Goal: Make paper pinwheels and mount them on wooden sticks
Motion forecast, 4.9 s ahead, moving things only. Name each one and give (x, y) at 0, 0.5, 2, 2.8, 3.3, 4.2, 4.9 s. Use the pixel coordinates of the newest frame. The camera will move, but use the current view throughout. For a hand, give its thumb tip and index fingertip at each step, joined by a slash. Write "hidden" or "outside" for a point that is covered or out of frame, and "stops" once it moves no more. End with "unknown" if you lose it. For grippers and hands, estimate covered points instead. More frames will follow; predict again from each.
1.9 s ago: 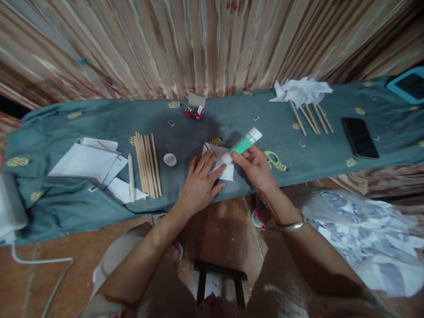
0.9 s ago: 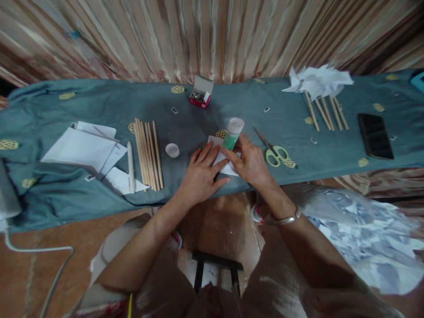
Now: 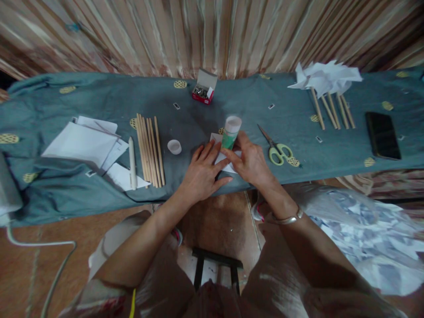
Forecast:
green and white glue stick: (230, 133) (230, 137) (240, 140) (240, 135) (237, 133) (232, 137) (233, 142)
right hand: (220, 149)/(225, 140) (221, 153)/(225, 144) (230, 156)/(234, 149) (229, 150)/(233, 143) (225, 148)/(231, 142) (222, 152)/(227, 143) (226, 157)/(228, 145)

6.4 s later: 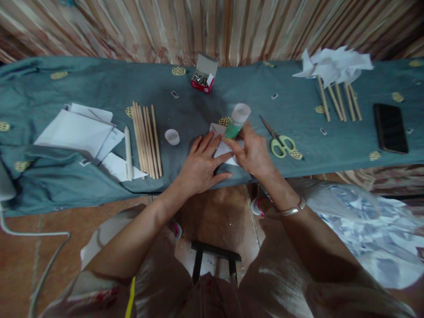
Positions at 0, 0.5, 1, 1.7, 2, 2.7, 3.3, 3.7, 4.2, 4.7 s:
green and white glue stick: (236, 122) (233, 124) (232, 127) (238, 127) (239, 125) (251, 122) (261, 120) (259, 122) (254, 129) (250, 134)
white glue stick cap: (172, 137) (172, 137) (172, 137) (172, 137) (172, 137) (172, 137) (172, 137) (174, 136) (208, 143) (213, 147)

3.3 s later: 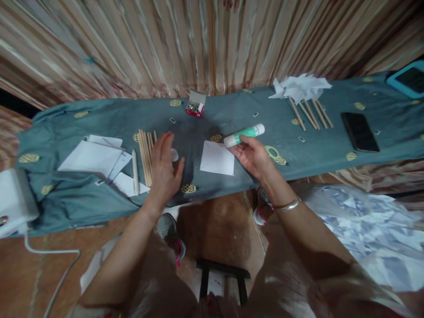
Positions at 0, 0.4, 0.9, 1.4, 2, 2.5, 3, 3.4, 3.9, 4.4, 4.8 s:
green and white glue stick: (244, 135) (243, 137) (238, 143) (235, 147) (229, 151) (226, 153) (219, 157) (185, 144) (182, 147) stops
white glue stick cap: (174, 155) (174, 155) (202, 158) (206, 161) (206, 161) (206, 162) (202, 165) (172, 151) (169, 155) stops
white pinwheel paper square: (217, 158) (217, 158) (217, 158) (217, 158) (217, 158) (217, 158) (217, 158) (217, 158) (221, 158) (221, 156) (228, 169)
left hand: (186, 159)/(177, 134) (180, 159)/(177, 145) (210, 163)/(201, 154) (215, 166)/(210, 155) (217, 166)/(210, 157) (216, 166)/(210, 158) (214, 168)/(210, 157) (183, 152)/(178, 145) (217, 174)/(217, 167) (220, 172)/(220, 171) (225, 188)/(227, 187)
right hand: (239, 136)/(240, 138) (238, 139)/(239, 140) (234, 144)/(238, 144) (231, 152)/(230, 151) (227, 154)/(227, 152) (222, 158)/(223, 158) (215, 162)/(216, 161) (229, 157)/(229, 155) (236, 164)/(226, 159) (239, 167)/(229, 161) (232, 185)/(231, 180)

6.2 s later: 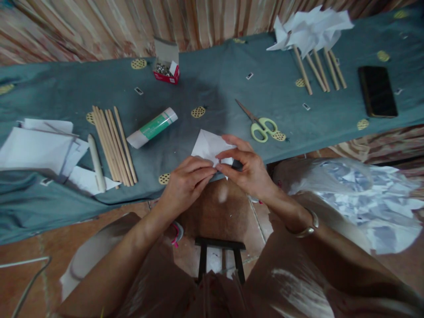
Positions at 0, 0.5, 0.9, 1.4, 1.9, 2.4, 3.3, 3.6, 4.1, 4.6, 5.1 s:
white pinwheel paper square: (212, 150) (211, 141) (210, 149) (214, 146) stops
left hand: (213, 176)/(219, 174) (209, 165)/(213, 165) (208, 171)/(213, 170) (208, 162)/(209, 161) (210, 159)/(210, 161) (209, 158)/(210, 160) (209, 157)/(211, 158) (209, 157)/(211, 159) (209, 157)/(211, 159) (210, 157)/(213, 159) (208, 162)/(214, 159)
right hand: (218, 166)/(217, 162) (215, 158)/(210, 161) (216, 168)/(213, 168) (217, 164)/(218, 163) (219, 161)/(218, 161) (219, 160)/(219, 161) (230, 157)/(220, 154) (232, 157)/(220, 152) (230, 157)/(216, 152) (223, 160)/(211, 158) (230, 154)/(216, 143)

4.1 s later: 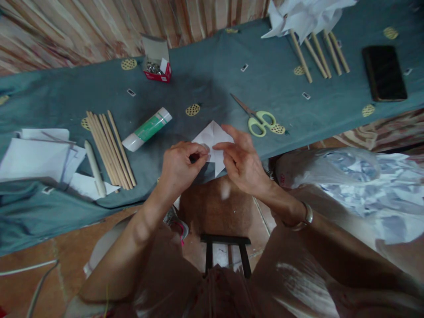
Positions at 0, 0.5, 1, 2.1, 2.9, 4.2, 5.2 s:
white pinwheel paper square: (213, 144) (211, 143) (212, 145) (202, 147) (208, 152) stops
left hand: (206, 156)/(208, 158) (207, 156)/(211, 157) (206, 161)/(211, 157) (211, 171)/(210, 164) (207, 177)/(208, 175) (209, 175)/(213, 171) (208, 172)/(213, 169)
right hand: (227, 154)/(212, 150) (220, 158)/(209, 157) (227, 152)/(212, 142) (229, 158)/(217, 146) (222, 173)/(219, 168) (217, 163)/(215, 164) (216, 163)/(214, 164)

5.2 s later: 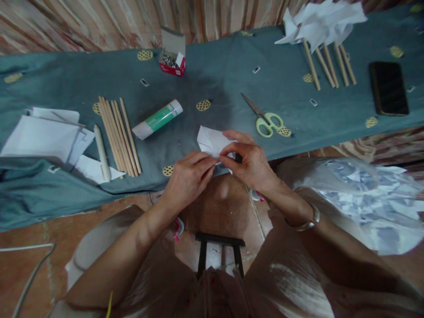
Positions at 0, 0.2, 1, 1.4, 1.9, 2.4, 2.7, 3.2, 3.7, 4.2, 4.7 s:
left hand: (214, 166)/(219, 164) (213, 166)/(219, 165) (213, 166)/(218, 166) (214, 166)/(217, 166) (215, 166)/(218, 164) (197, 148)/(203, 147) (215, 162)/(214, 157) (210, 164)/(212, 163) (213, 169)/(218, 164) (216, 168)/(221, 165) (214, 165)/(219, 164)
right hand: (221, 158)/(220, 159) (222, 158)/(219, 159) (225, 156)/(213, 154) (221, 160)/(210, 160) (234, 152)/(219, 143) (233, 143)/(227, 136) (231, 147)/(228, 143) (235, 158)/(225, 150) (223, 158)/(221, 161) stops

